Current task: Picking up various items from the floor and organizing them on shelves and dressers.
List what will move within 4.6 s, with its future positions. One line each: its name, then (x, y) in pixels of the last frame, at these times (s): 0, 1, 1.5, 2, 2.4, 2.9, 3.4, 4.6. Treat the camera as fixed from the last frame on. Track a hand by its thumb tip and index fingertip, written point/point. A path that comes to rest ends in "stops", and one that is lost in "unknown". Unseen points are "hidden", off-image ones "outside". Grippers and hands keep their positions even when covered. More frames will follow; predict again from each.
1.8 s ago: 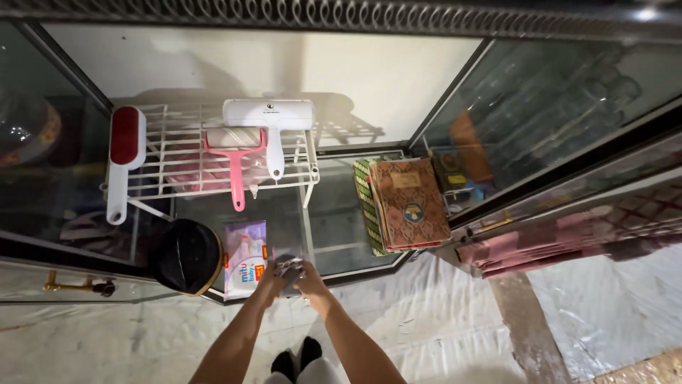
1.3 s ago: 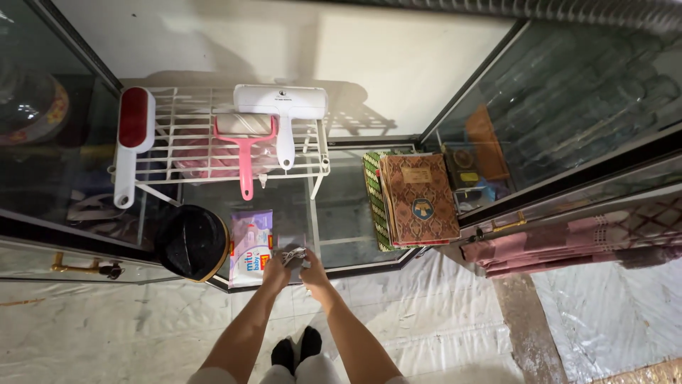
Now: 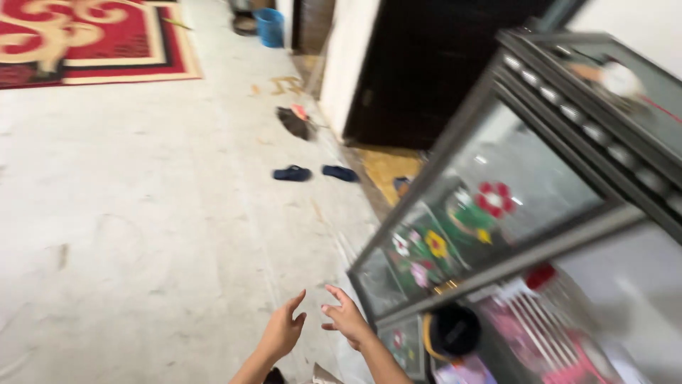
left hand: (304, 315)/(303, 289) (142, 150)/(135, 138) (92, 82)/(87, 72) (69, 24)/(64, 17) outside outside outside (10, 53)/(9, 53)
right hand: (325, 307)/(327, 285) (168, 138)/(172, 133) (118, 72)/(121, 74) (86, 13)/(91, 17) outside outside outside (39, 64)/(37, 65)

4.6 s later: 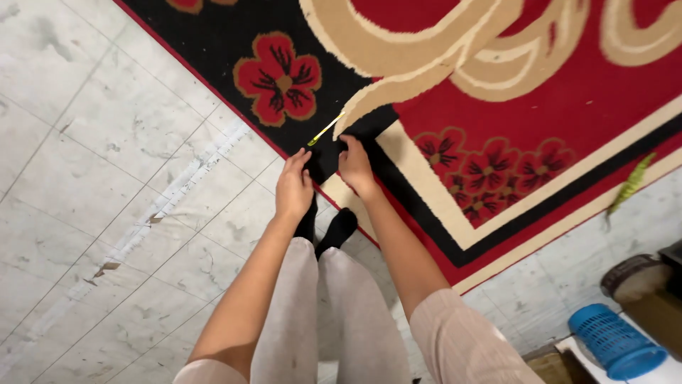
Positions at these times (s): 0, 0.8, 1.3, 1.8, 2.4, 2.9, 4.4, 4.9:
white pen with yellow cap: (324, 130) (338, 142) (375, 297) outside outside outside outside outside
left hand: (305, 171)/(310, 152) (302, 177)/(309, 158) (346, 327)/(352, 287) outside outside outside outside outside
right hand: (344, 152)/(342, 135) (347, 150)/(350, 147) (373, 298)/(374, 292) outside outside outside outside outside

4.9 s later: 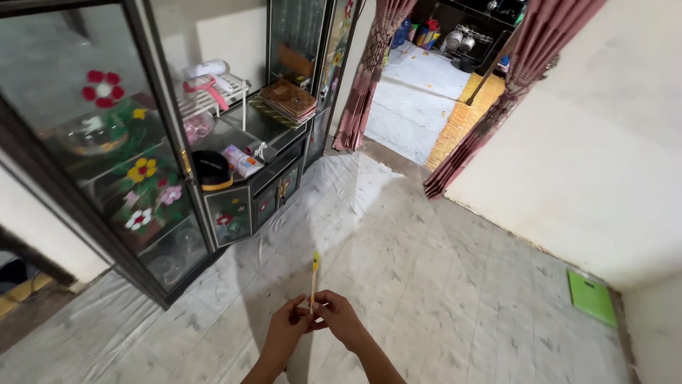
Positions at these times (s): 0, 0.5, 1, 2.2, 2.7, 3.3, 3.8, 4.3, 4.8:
white pen with yellow cap: (313, 283) (332, 166) (341, 111) (302, 96) (295, 103) (308, 89) hidden hidden hidden
left hand: (310, 314)/(304, 296) (331, 192)/(329, 184) (329, 137)/(326, 133) (306, 85)/(300, 85) (307, 98)/(298, 100) (308, 110)/(299, 114) (320, 148)/(311, 155) (348, 232)/(344, 246) (285, 340)/(281, 363)
right hand: (315, 302)/(309, 300) (333, 178)/(330, 182) (342, 125)/(341, 128) (307, 106)/(306, 107) (301, 114)/(301, 115) (295, 98)/(294, 99) (302, 134)/(298, 135) (308, 200)/(301, 205) (242, 286)/(236, 295)

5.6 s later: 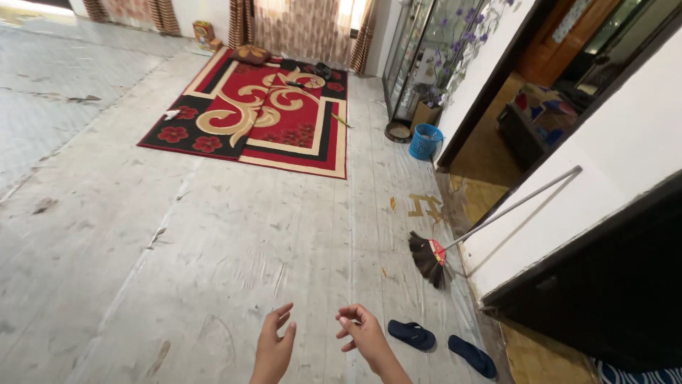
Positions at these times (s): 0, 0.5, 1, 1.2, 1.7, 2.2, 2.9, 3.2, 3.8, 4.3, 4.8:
left hand: (294, 323)/(289, 306) (290, 187)/(288, 180) (277, 121)/(274, 116) (284, 94)/(282, 90) (292, 58)/(291, 56) (289, 39)/(287, 36) (294, 10)/(294, 8) (293, 6)/(293, 5) (298, 35)/(298, 35) (298, 82)/(298, 82) (300, 86)/(300, 85)
right hand: (343, 319)/(340, 314) (328, 190)/(327, 192) (312, 113)/(311, 116) (313, 92)/(313, 95) (315, 62)/(315, 66) (312, 37)/(312, 40) (310, 19)/(310, 22) (306, 12)/(306, 15) (305, 41)/(305, 43) (305, 68)/(305, 70) (307, 69)/(307, 72)

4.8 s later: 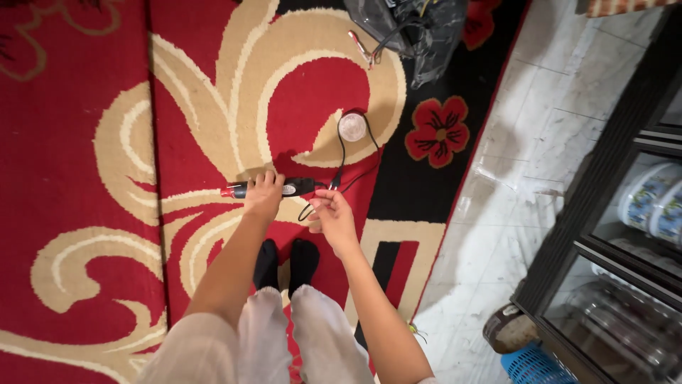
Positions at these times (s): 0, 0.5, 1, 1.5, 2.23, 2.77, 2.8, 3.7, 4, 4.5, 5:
black corded heat gun with red tip: (269, 189) (288, 288) hidden hidden hidden outside outside outside outside outside outside
left hand: (280, 198)/(280, 178) (317, 320)/(274, 271) unknown
right hand: (316, 203)/(316, 193) (342, 329)/(342, 301) unknown

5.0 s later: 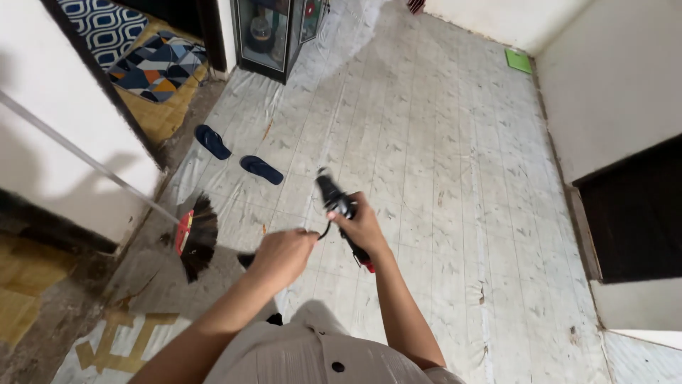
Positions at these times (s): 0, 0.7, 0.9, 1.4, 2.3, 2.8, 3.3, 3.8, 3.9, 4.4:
black corded heat gun with red tip: (345, 219) (297, 51) (271, 33) outside outside outside (202, 20) (215, 41) (214, 44) (158, 21)
left hand: (311, 242)/(315, 237) (284, 58)/(291, 55) (268, 34)/(262, 32) outside outside outside (216, 18)/(198, 22) (237, 42)/(219, 45) (234, 43)/(218, 48) (180, 18)/(156, 23)
right hand: (333, 209)/(351, 199) (298, 41)/(289, 45) (262, 23)/(268, 26) outside outside outside outside outside outside outside

